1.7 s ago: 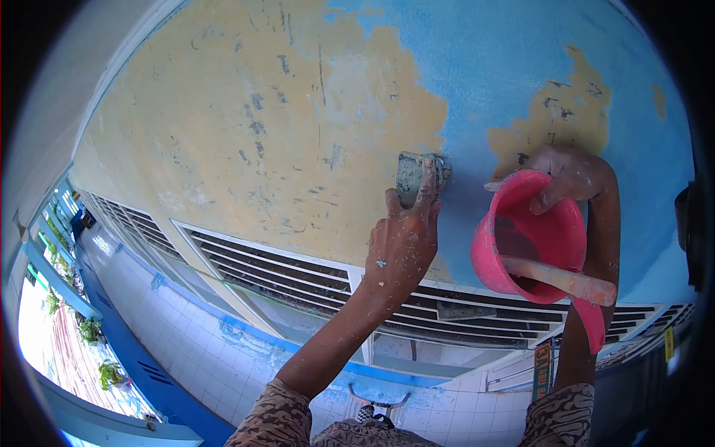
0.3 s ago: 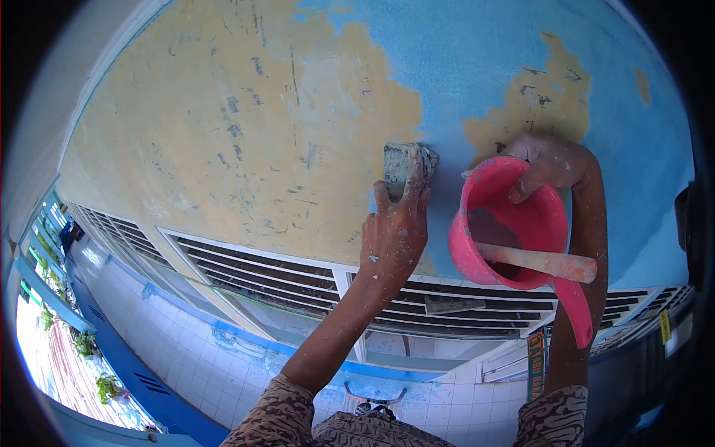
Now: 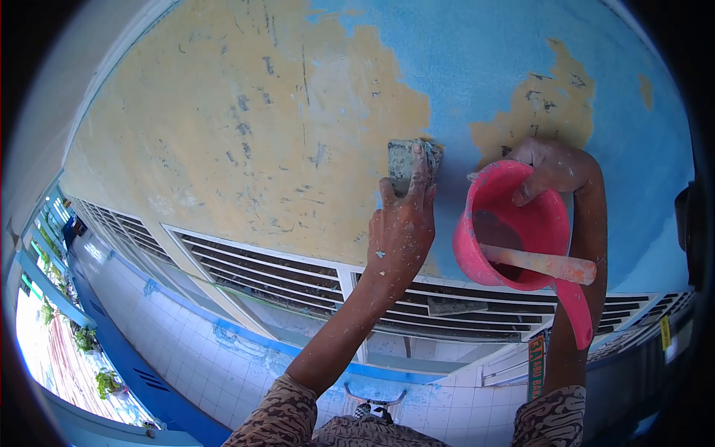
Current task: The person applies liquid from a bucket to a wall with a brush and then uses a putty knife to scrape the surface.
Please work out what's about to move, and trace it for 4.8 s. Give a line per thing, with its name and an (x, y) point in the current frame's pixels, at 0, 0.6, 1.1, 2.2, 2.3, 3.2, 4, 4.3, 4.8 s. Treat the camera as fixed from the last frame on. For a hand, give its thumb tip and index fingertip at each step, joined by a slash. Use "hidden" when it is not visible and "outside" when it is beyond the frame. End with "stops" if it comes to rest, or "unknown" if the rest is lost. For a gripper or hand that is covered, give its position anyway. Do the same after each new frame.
paint-crusted putty knife: (407, 171) (411, 165) (416, 168) (426, 169) (427, 168) (434, 162) (408, 198) (353, 291) (358, 263)
left hand: (431, 191)/(419, 146) (439, 183)/(426, 138) (434, 194)/(428, 148) (450, 193)/(446, 148) (448, 193)/(442, 149) (459, 188)/(452, 140) (424, 226)/(423, 186) (364, 301)/(327, 261) (357, 270)/(346, 273)
right hand: (522, 203)/(504, 193) (521, 207)/(497, 190) (521, 205)/(503, 195) (521, 208)/(506, 198) (523, 210)/(507, 201) (527, 212)/(511, 203) (528, 212)/(512, 201) (527, 209)/(511, 199) (511, 239)/(496, 223)

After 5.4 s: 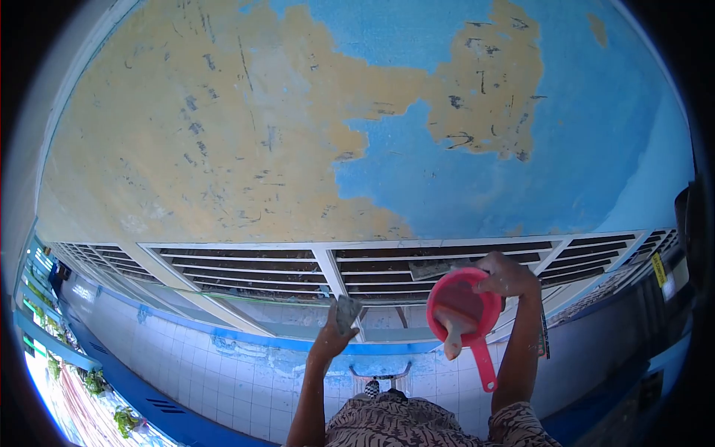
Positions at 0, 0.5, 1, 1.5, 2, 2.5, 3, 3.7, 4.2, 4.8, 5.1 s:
paint-crusted putty knife: (346, 316) (358, 319) (353, 390) (359, 394) (360, 388) (423, 350) (438, 308) (389, 245) (383, 236) (383, 233) (384, 230)
pink plastic dipper with paintbrush: (464, 306) (401, 316) (394, 320) (374, 336) (370, 329) (368, 327) (336, 336) (313, 325) (298, 300) (295, 285) (308, 290)
left hand: (357, 329)/(333, 302) (384, 350)/(377, 326) (383, 363)/(387, 375) (378, 358)/(382, 357) (374, 351)/(378, 351) (363, 343)/(371, 345) (329, 353)/(333, 364) (313, 342)/(316, 357) (299, 323)/(300, 342) (295, 312)/(295, 325) (306, 318)/(306, 330)
right hand: (477, 293)/(468, 281) (422, 314)/(414, 306) (414, 320)/(412, 306) (389, 330)/(387, 310) (386, 352)/(380, 354) (421, 343)/(421, 340) (441, 301)/(436, 304) (397, 231)/(383, 242) (388, 224)/(379, 226) stops

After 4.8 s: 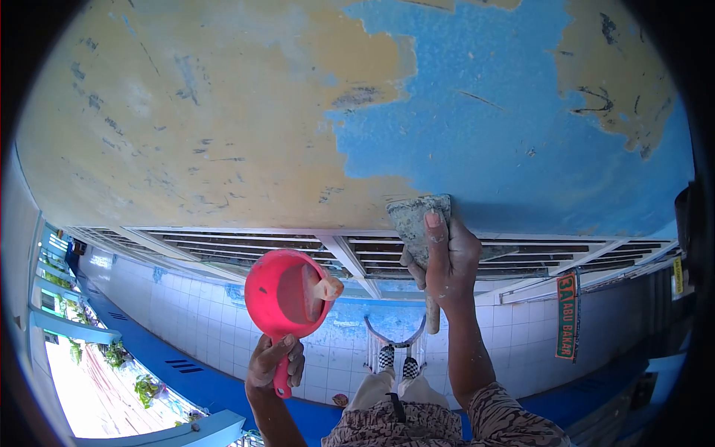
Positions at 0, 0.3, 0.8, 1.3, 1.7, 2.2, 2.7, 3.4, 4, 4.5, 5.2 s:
paint-crusted putty knife: (422, 232) (426, 229) (420, 224) (415, 222) (389, 197) (392, 198) (380, 201) (383, 207) (357, 201) (364, 213) (430, 298)
pink plastic dipper with paintbrush: (288, 294) (307, 298) (321, 320) (300, 309) (298, 316) (290, 314) (267, 304) (270, 313) (281, 314) (284, 323) (286, 329)
left hand: (289, 335)/(290, 349) (305, 341)/(306, 353) (322, 351)/(320, 366) (287, 340)/(300, 364) (285, 346)/(296, 371) (278, 346)/(285, 369) (259, 338)/(268, 359) (263, 346)/(270, 367) (272, 349)/(284, 361) (276, 356)/(283, 373) (277, 360)/(283, 380)
right hand: (432, 214)/(416, 221) (434, 215)/(420, 225) (426, 210)/(417, 224) (425, 196)/(408, 210) (392, 178)/(388, 189) (395, 182)/(399, 200) (377, 166)/(380, 182) (384, 188)/(397, 217) (354, 187)/(373, 205) (358, 194)/(380, 216) (431, 300)/(415, 297)

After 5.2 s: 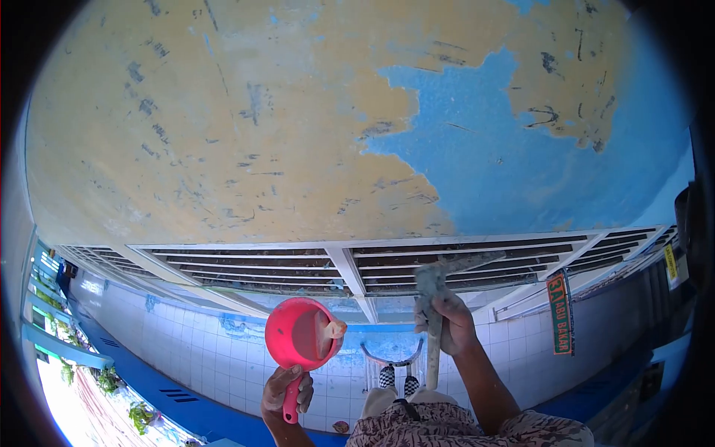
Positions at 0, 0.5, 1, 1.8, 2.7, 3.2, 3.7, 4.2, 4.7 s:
paint-crusted putty knife: (431, 294) (417, 232) (402, 218) (399, 215) (401, 194) (426, 211) (421, 208) (430, 203) (441, 200)
pink plastic dipper with paintbrush: (303, 334) (321, 332) (310, 341) (311, 340) (320, 346) (324, 347) (334, 343) (342, 337) (354, 328)
left hand: (295, 363)/(301, 383) (312, 364)/(316, 381) (301, 370)/(308, 387) (302, 370)/(307, 387) (314, 374)/(319, 391) (317, 375)/(322, 389) (324, 371)/(330, 385) (334, 366)/(337, 381) (344, 358)/(343, 377)
right hand: (433, 295)/(418, 295) (429, 232)/(411, 245) (411, 211)/(395, 223) (408, 212)/(386, 228) (408, 190)/(388, 206) (438, 202)/(420, 203) (423, 193)/(411, 198) (432, 186)/(422, 203) (440, 183)/(434, 202)

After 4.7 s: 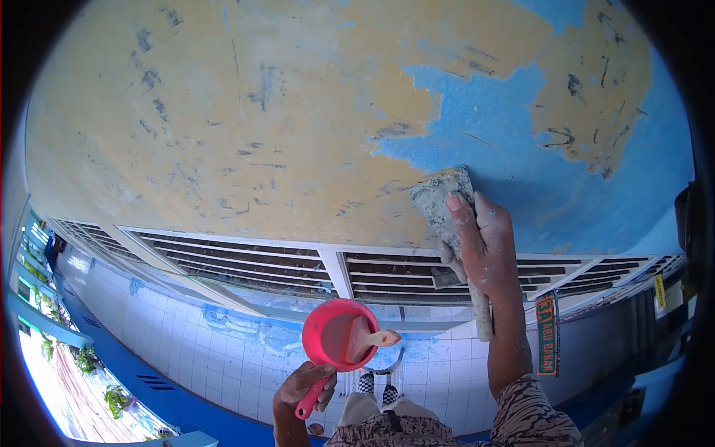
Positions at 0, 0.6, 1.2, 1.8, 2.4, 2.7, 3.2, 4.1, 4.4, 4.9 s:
paint-crusted putty knife: (448, 211) (448, 203) (445, 199) (444, 197) (409, 200) (417, 203) (382, 178) (426, 325) (441, 332) (447, 323)
pink plastic dipper with paintbrush: (341, 334) (349, 336) (357, 340) (344, 348) (327, 354) (325, 349) (334, 347) (379, 369) (391, 373) (379, 367)
left hand: (329, 364)/(326, 383) (336, 364)/(330, 383) (342, 369)/(335, 388) (330, 379)/(328, 396) (315, 383)/(316, 399) (314, 378)/(315, 395) (323, 373)/(322, 393) (356, 396)/(341, 414) (328, 383)/(335, 412) (354, 416)/(344, 321)
right hand: (449, 194)/(439, 213) (450, 184)/(446, 210) (446, 183)/(451, 211) (440, 176)/(445, 210) (401, 174)/(410, 206) (409, 189)/(416, 213) (380, 167)/(388, 188) (398, 348)/(405, 319) (418, 353)/(423, 331) (417, 349)/(419, 322)

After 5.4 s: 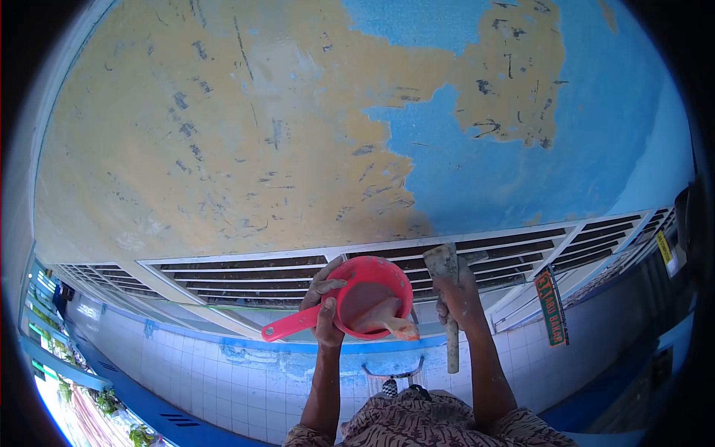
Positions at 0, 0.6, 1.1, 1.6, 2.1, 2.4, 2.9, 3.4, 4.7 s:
paint-crusted putty knife: (445, 276) (456, 249) (410, 202) (410, 204) (408, 186) (405, 187) (404, 184) (399, 176) (404, 174)
pink plastic dipper with paintbrush: (366, 297) (340, 262) (343, 262) (343, 250) (344, 252) (340, 252) (320, 253) (316, 252) (312, 254)
left hand: (332, 302)/(346, 284) (270, 271)/(315, 249) (270, 251)/(279, 227) (283, 234)/(295, 231) (286, 234)/(298, 232) (283, 237)/(295, 232) (268, 243)/(249, 220) (262, 241)/(247, 216) (257, 246)/(244, 220)
right hand: (434, 280)/(432, 275) (458, 251)/(461, 226) (414, 208)/(431, 177) (402, 218)/(431, 175) (400, 205)/(429, 161) (397, 206)/(426, 162) (394, 199)/(420, 154) stops

